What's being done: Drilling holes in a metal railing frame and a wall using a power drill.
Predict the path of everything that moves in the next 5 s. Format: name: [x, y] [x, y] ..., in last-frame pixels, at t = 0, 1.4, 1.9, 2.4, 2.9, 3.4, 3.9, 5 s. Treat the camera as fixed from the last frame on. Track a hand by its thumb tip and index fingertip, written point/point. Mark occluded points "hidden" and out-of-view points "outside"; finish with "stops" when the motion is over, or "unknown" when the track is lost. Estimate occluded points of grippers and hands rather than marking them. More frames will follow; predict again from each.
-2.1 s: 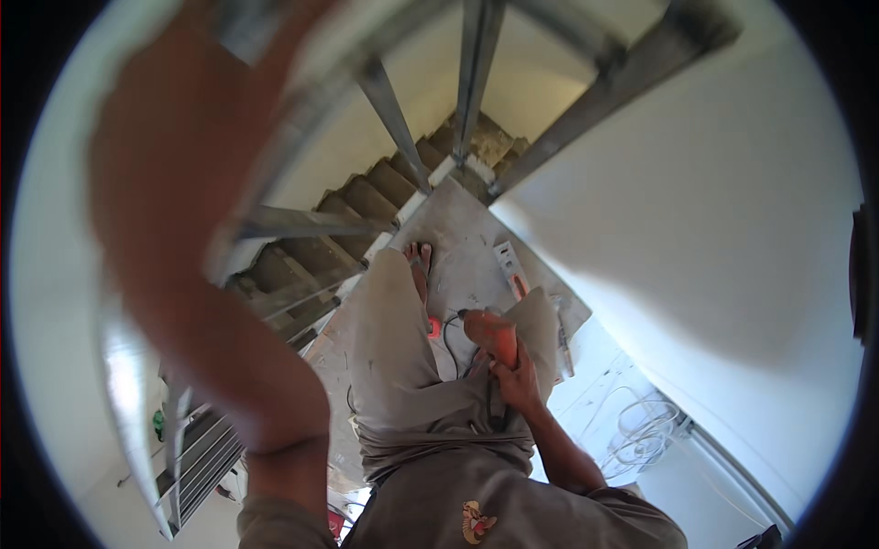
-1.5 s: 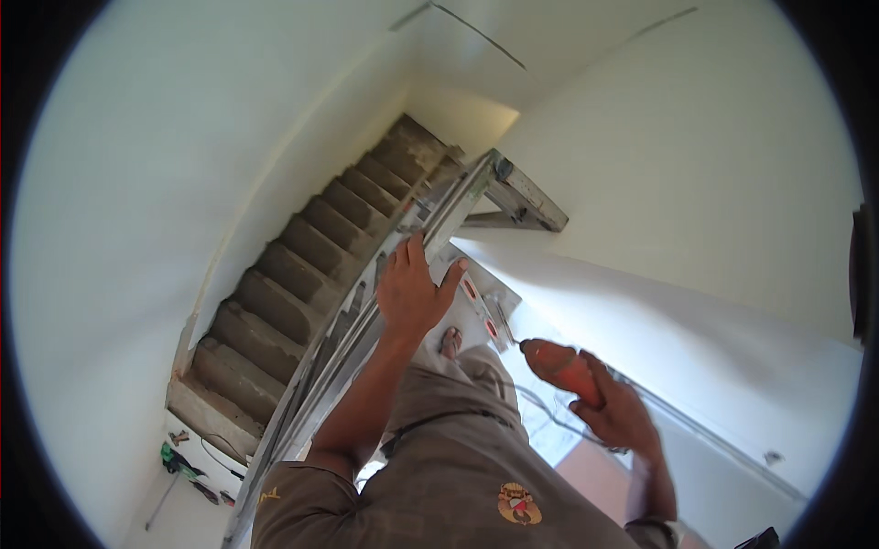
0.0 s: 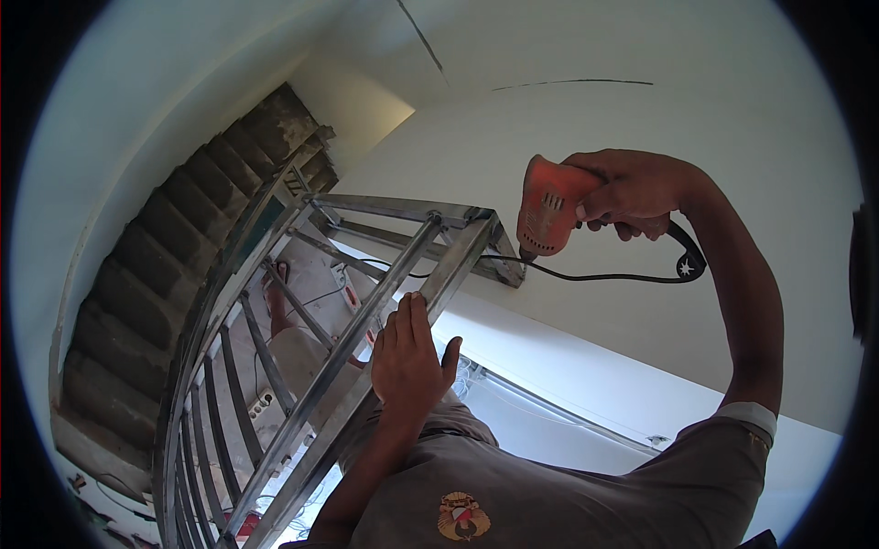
orange corded power drill: [552, 203] [550, 199] [549, 199] [554, 179] [566, 205] [570, 183] [571, 175] [560, 188]
left hand: [454, 340]/[416, 294] [452, 342]/[411, 302] [441, 332]/[405, 300] [423, 321]/[390, 295] [416, 320]/[388, 301] [409, 325]/[386, 303] [407, 329]/[381, 311] [416, 326]/[388, 309]
right hand: [590, 217]/[571, 194] [579, 200]/[560, 177] [578, 200]/[556, 182] [581, 165]/[567, 165] [607, 208]/[573, 182] [606, 183]/[575, 167] [597, 174]/[568, 175] [592, 190]/[561, 177]

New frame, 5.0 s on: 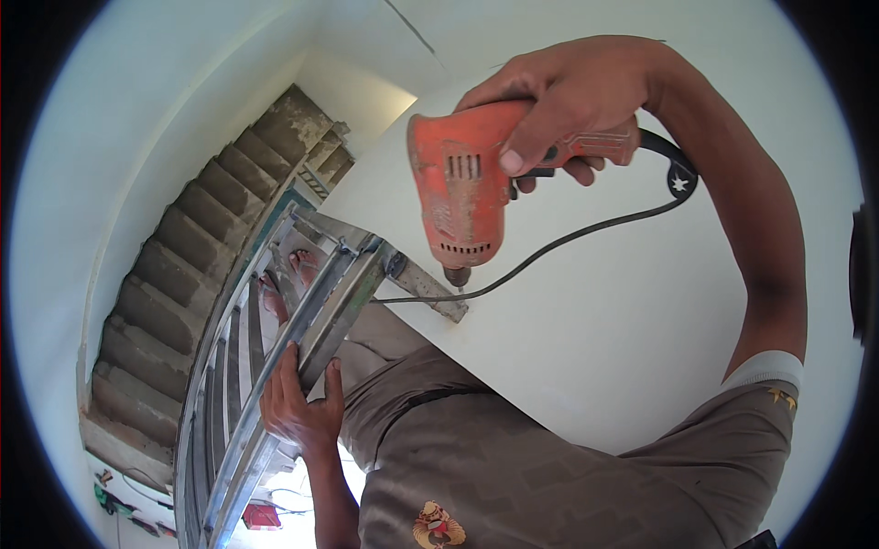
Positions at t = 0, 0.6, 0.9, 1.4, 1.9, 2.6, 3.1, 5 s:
orange corded power drill: [461, 178] [448, 203] [397, 229] [380, 261] [440, 189] [424, 170] [402, 173] [401, 186]
left hand: [329, 363]/[290, 345] [327, 360]/[287, 341] [327, 357]/[288, 340] [328, 355]/[288, 338] [326, 355]/[287, 338] [329, 355]/[286, 341] [332, 353]/[288, 340] [366, 53]/[393, 107]
right hand: [511, 174]/[481, 157] [501, 203]/[472, 181] [436, 222]/[429, 197] [411, 262]/[401, 220] [474, 178]/[459, 156] [442, 146]/[449, 144] [406, 154]/[416, 152] [404, 158]/[411, 151]

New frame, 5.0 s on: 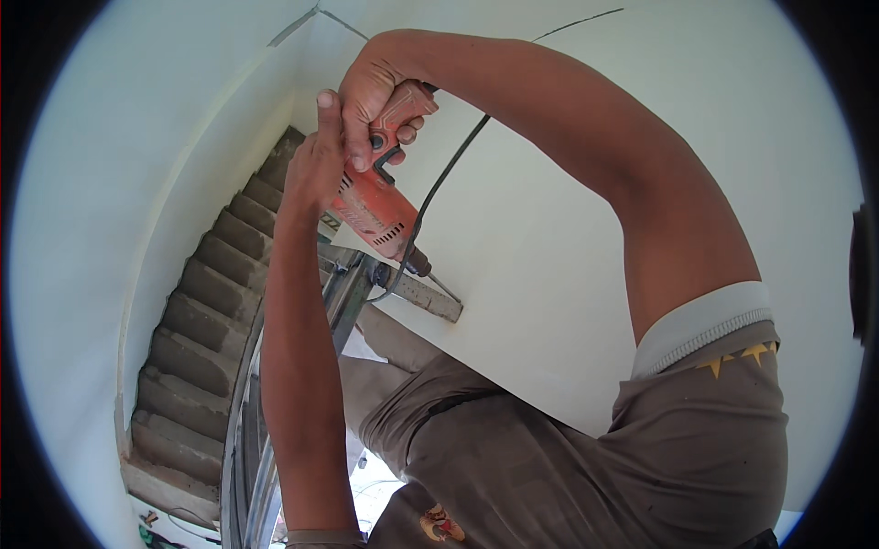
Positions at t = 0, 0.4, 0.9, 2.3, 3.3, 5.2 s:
orange corded power drill: [374, 203] [377, 206] [376, 203] [389, 218] [369, 257] [356, 268]
left hand: [315, 94]/[360, 135] [323, 95]/[352, 139] [334, 98]/[340, 141] [290, 95]/[353, 140] [241, 169]/[294, 173] [262, 207]/[306, 229]
right hand: [364, 178]/[376, 170] [361, 178]/[376, 170] [356, 170]/[370, 166] [393, 205]/[403, 190] [300, 180]/[319, 178] [336, 254]/[347, 233]

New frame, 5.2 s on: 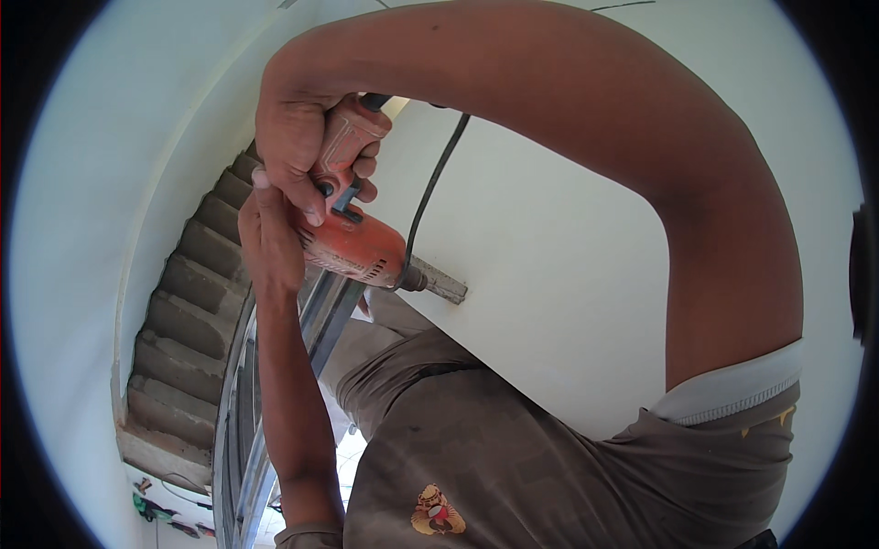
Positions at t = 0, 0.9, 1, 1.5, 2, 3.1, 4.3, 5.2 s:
orange corded power drill: [346, 236] [353, 228] [354, 228] [356, 228] [356, 225] [361, 216] [359, 217] [360, 225]
left hand: [250, 173]/[297, 194] [255, 159]/[305, 188] [256, 157]/[303, 188] [254, 159]/[308, 180] [273, 153]/[311, 171] [281, 155]/[304, 164] [277, 164]/[304, 185] [278, 171]/[304, 190]
right hand: [324, 222]/[338, 199] [334, 219]/[338, 205] [335, 217]/[339, 204] [340, 209]/[348, 195] [334, 210]/[350, 190] [337, 204]/[340, 185] [338, 210]/[338, 192] [345, 212]/[338, 191]

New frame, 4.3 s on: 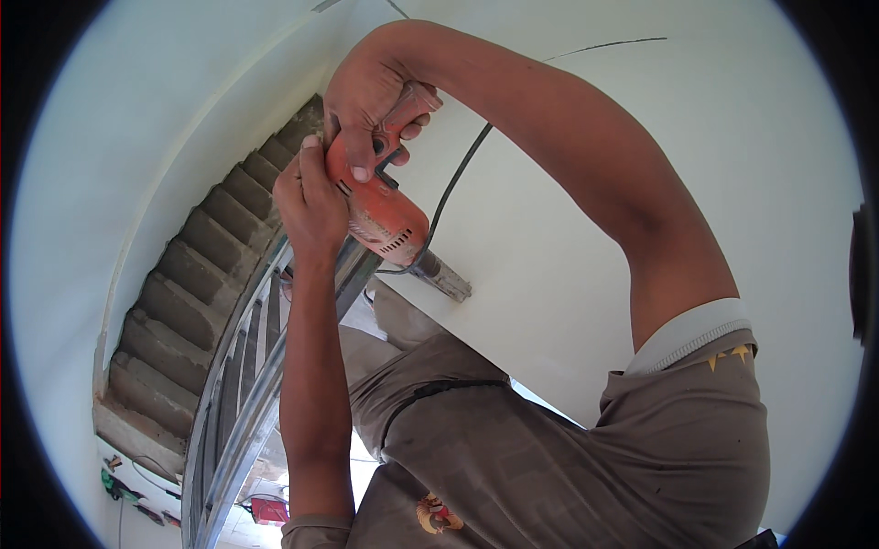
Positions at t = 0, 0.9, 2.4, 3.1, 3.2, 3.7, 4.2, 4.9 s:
left hand: [311, 140]/[331, 167] [311, 144]/[331, 170] [309, 151]/[330, 168] [313, 150]/[339, 166] [316, 152]/[343, 167] [311, 154]/[336, 172] [315, 157]/[341, 164] [319, 164]/[344, 157]
right hand: [365, 188]/[364, 176] [372, 190]/[364, 175] [370, 189]/[363, 175] [380, 184]/[371, 176] [381, 183]/[371, 177] [379, 188]/[367, 181] [385, 190]/[370, 183] [387, 197]/[368, 187]

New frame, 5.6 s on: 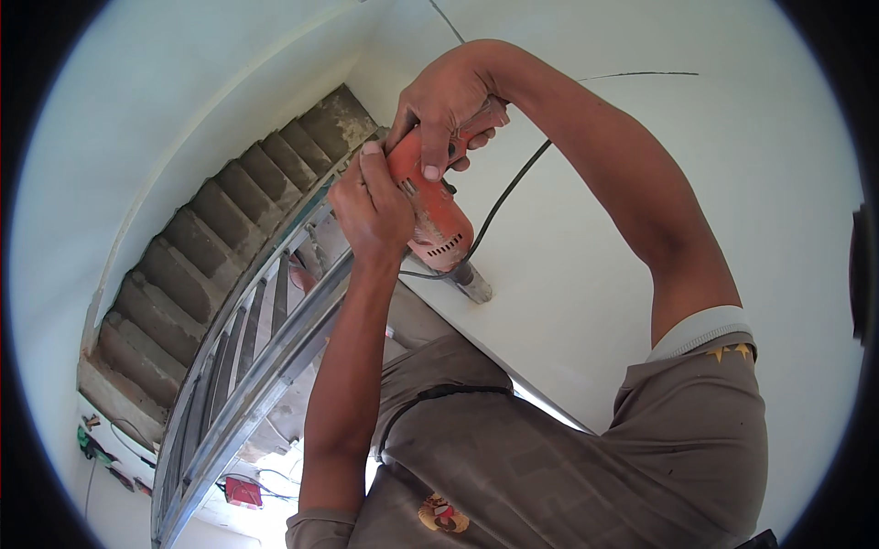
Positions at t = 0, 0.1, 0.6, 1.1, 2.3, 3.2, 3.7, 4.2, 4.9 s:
orange corded power drill: [431, 206] [431, 207] [435, 202] [432, 203] [432, 210] [410, 236] [374, 308] [374, 298] [355, 335]
left hand: [370, 146]/[391, 143] [370, 146]/[392, 143] [374, 142]/[396, 143] [370, 142]/[394, 141] [394, 140]/[400, 167] [374, 166]/[372, 179] [270, 222]/[336, 254] [271, 272]/[288, 244] [274, 519]/[272, 507]
right hand: [438, 184]/[407, 176] [439, 185]/[408, 176] [441, 182]/[411, 172] [440, 182]/[410, 171] [434, 175]/[445, 156] [390, 175]/[388, 148] [295, 237]/[328, 253] [265, 261]/[325, 253] [180, 339]/[163, 276]

